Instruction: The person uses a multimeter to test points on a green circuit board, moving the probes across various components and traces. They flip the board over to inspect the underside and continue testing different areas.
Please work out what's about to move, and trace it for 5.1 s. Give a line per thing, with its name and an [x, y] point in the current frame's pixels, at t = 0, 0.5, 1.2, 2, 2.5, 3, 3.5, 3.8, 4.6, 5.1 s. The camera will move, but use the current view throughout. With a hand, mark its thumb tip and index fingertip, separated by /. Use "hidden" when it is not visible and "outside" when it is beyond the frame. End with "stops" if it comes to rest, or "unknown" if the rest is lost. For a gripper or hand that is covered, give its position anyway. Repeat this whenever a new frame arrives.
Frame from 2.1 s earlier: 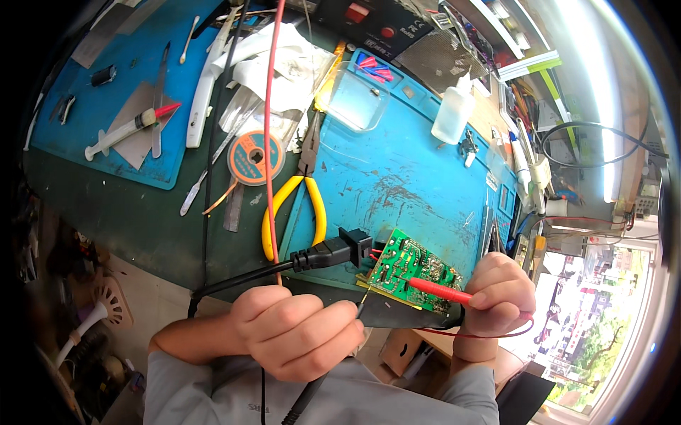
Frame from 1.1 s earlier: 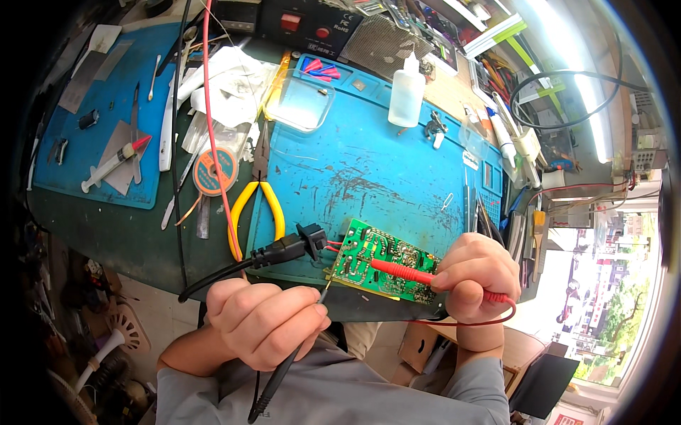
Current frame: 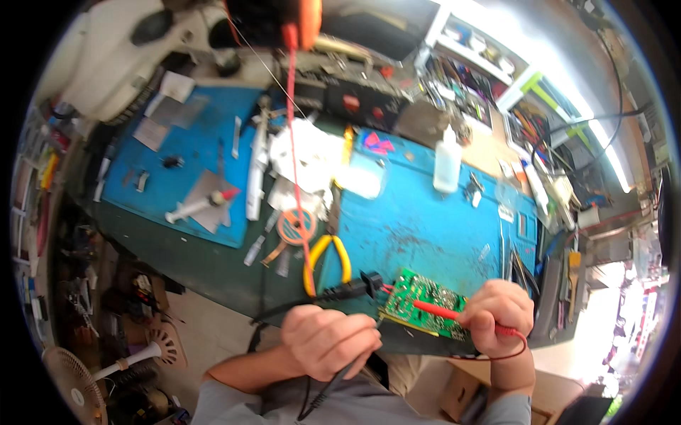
black multimeter probe: [343, 372] [345, 361] [339, 366] [339, 364] [340, 358] [340, 359] [337, 362] [338, 360] [340, 352] [331, 358]

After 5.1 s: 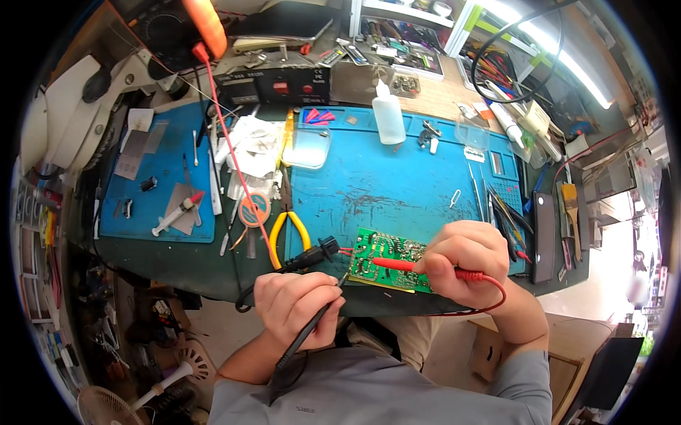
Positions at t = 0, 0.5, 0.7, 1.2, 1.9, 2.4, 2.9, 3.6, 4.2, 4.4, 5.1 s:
red multimeter probe: [421, 268] [421, 268] [428, 270] [495, 237] [472, 222] [461, 223] [445, 239] [465, 231] [503, 172] [506, 175] [493, 195]
black multimeter probe: [306, 329] [309, 328] [312, 327] [300, 336] [307, 332] [306, 325] [309, 327] [310, 325] [284, 322] [286, 324] [290, 330]
left hand: [340, 294]/[336, 290] [337, 296]/[333, 293] [340, 297]/[336, 291] [323, 313]/[315, 309] [329, 310]/[320, 307] [333, 302]/[320, 296] [338, 294]/[331, 289] [336, 302]/[325, 293] [307, 317]/[309, 305] [303, 311]/[306, 305] [311, 331]/[300, 303]
right hand: [426, 255]/[433, 265] [422, 256]/[430, 265] [429, 266]/[437, 269] [571, 234]/[523, 231] [483, 226]/[472, 218] [465, 221]/[460, 223] [452, 239]/[448, 237] [484, 216]/[463, 226] [496, 192]/[497, 165] [495, 193]/[499, 162] [499, 211]/[495, 173]

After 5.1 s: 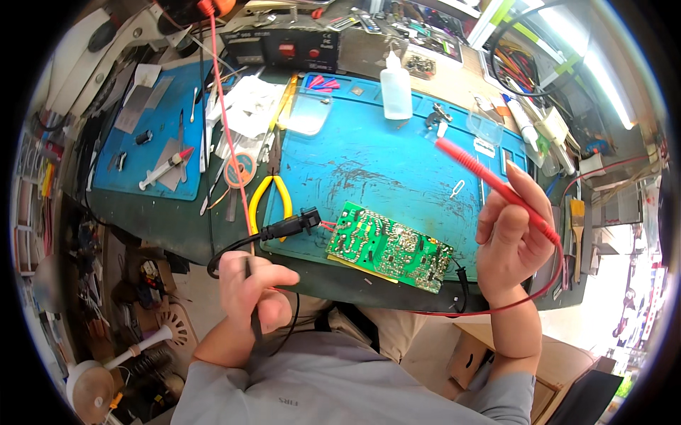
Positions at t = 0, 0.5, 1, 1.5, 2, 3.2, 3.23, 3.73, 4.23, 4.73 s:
red multimeter probe: [498, 186] [517, 175] [569, 160] [573, 159] [551, 179] [525, 179] [525, 178] [530, 169] stops
black multimeter probe: [252, 303] [254, 326] [308, 344] [290, 346] [263, 311] [253, 292] [252, 291] [255, 292] [257, 292] [259, 288]
left hand: [276, 308]/[266, 275] [286, 338]/[284, 290] [308, 359]/[324, 338] [308, 339]/[317, 343] [293, 324]/[282, 287] [268, 296]/[255, 264] [268, 297]/[254, 265] [277, 288]/[262, 265] [278, 278]/[265, 269] [267, 279]/[269, 269]
right hand: [502, 204]/[503, 162] [538, 199]/[534, 153] [602, 209]/[584, 148] [616, 202]/[582, 156] [596, 206]/[559, 165] [571, 199]/[529, 163] [572, 198]/[530, 162] [576, 189]/[533, 154] [572, 180]/[530, 150] [565, 178]/[531, 153]

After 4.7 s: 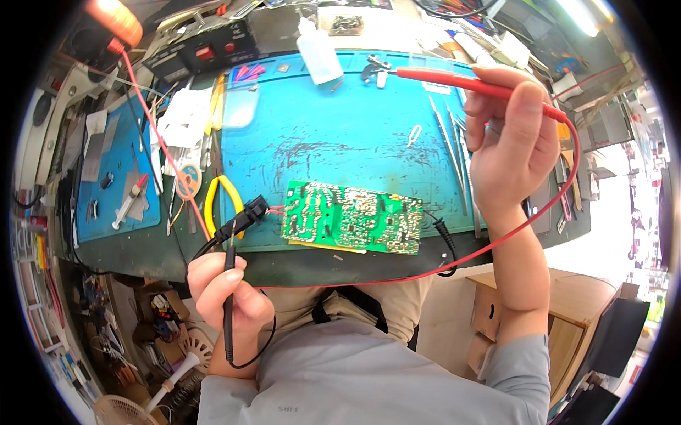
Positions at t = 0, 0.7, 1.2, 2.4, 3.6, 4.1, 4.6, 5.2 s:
red multimeter probe: [479, 87] [495, 121] [507, 115] [512, 123] [502, 123] [502, 123] [502, 124] [488, 128]
black multimeter probe: [229, 292] [214, 297] [209, 301] [222, 308] [227, 308] stops
left hand: [236, 280]/[230, 271] [219, 286]/[204, 273] [214, 302]/[192, 276] [230, 308]/[204, 283] [237, 306]/[215, 285] stops
right hand: [528, 85]/[477, 69] [503, 86]/[476, 91] [505, 80]/[475, 82] [524, 83]/[483, 94] [490, 74]/[484, 117] [495, 74]/[484, 113] [507, 79]/[476, 85] [484, 82]/[469, 118]

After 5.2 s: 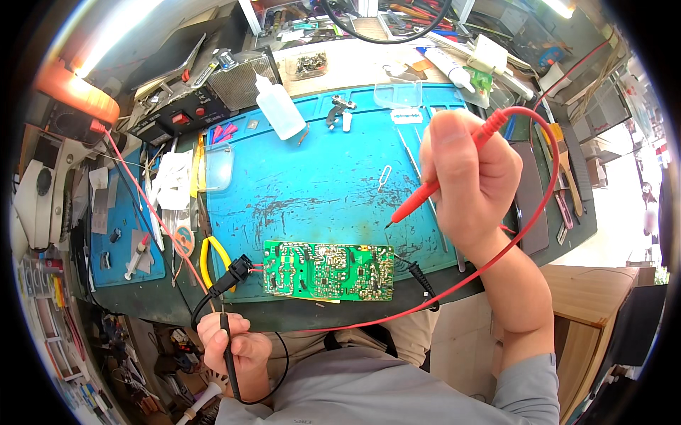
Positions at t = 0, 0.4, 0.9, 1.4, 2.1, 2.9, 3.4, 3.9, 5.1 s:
red multimeter probe: [445, 172] [415, 185] [397, 194] [391, 197] [390, 198] [393, 204] [392, 206] [393, 203] [398, 202]
left hand: [238, 348]/[215, 331] [238, 349]/[216, 330] [239, 351]/[218, 331] [236, 351]/[217, 332] [235, 350]/[217, 331] [245, 349]/[229, 326] [250, 349]/[232, 325] [250, 350]/[235, 326] [263, 340]/[247, 322]
right hand: [432, 123]/[426, 161] [380, 154]/[386, 183] [364, 173]/[385, 200] [355, 178]/[380, 203] [355, 180]/[379, 204] [346, 190]/[381, 211] [359, 186]/[381, 210] [361, 183]/[381, 208] [359, 179]/[398, 206]

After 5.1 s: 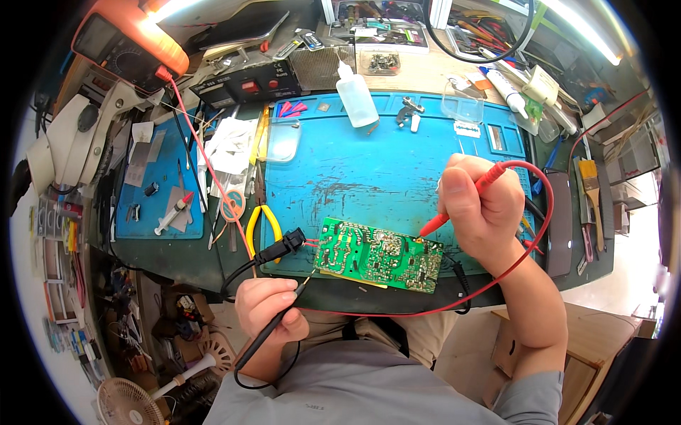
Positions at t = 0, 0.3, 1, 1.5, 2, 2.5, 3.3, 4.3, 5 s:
red multimeter probe: [461, 202] [462, 200] [477, 204] [483, 189] [487, 187] [496, 180] [591, 223] [508, 257] [502, 278]
black multimeter probe: [269, 326] [272, 325] [244, 350] [116, 100] [114, 91] [106, 158] [231, 270] [243, 221] [247, 248]
black power cord with plug: [277, 250] [277, 250] [277, 250] [277, 250] [277, 250] [277, 250] [288, 243] [283, 214] [278, 234]
left hand: [299, 315]/[285, 295] [301, 306]/[289, 294] [265, 342]/[255, 321] [135, 70]/[145, 88] [145, 63]/[153, 71] [106, 103]/[137, 99] [282, 257]/[276, 222] [276, 225]/[281, 211] [274, 252]/[278, 229]
right hand: [433, 174]/[457, 206] [433, 172]/[456, 206] [482, 161]/[474, 200] [490, 146]/[481, 185] [493, 145]/[481, 181] [503, 134]/[487, 170] [607, 182]/[551, 180] [482, 247]/[478, 260] [470, 280]/[469, 267]

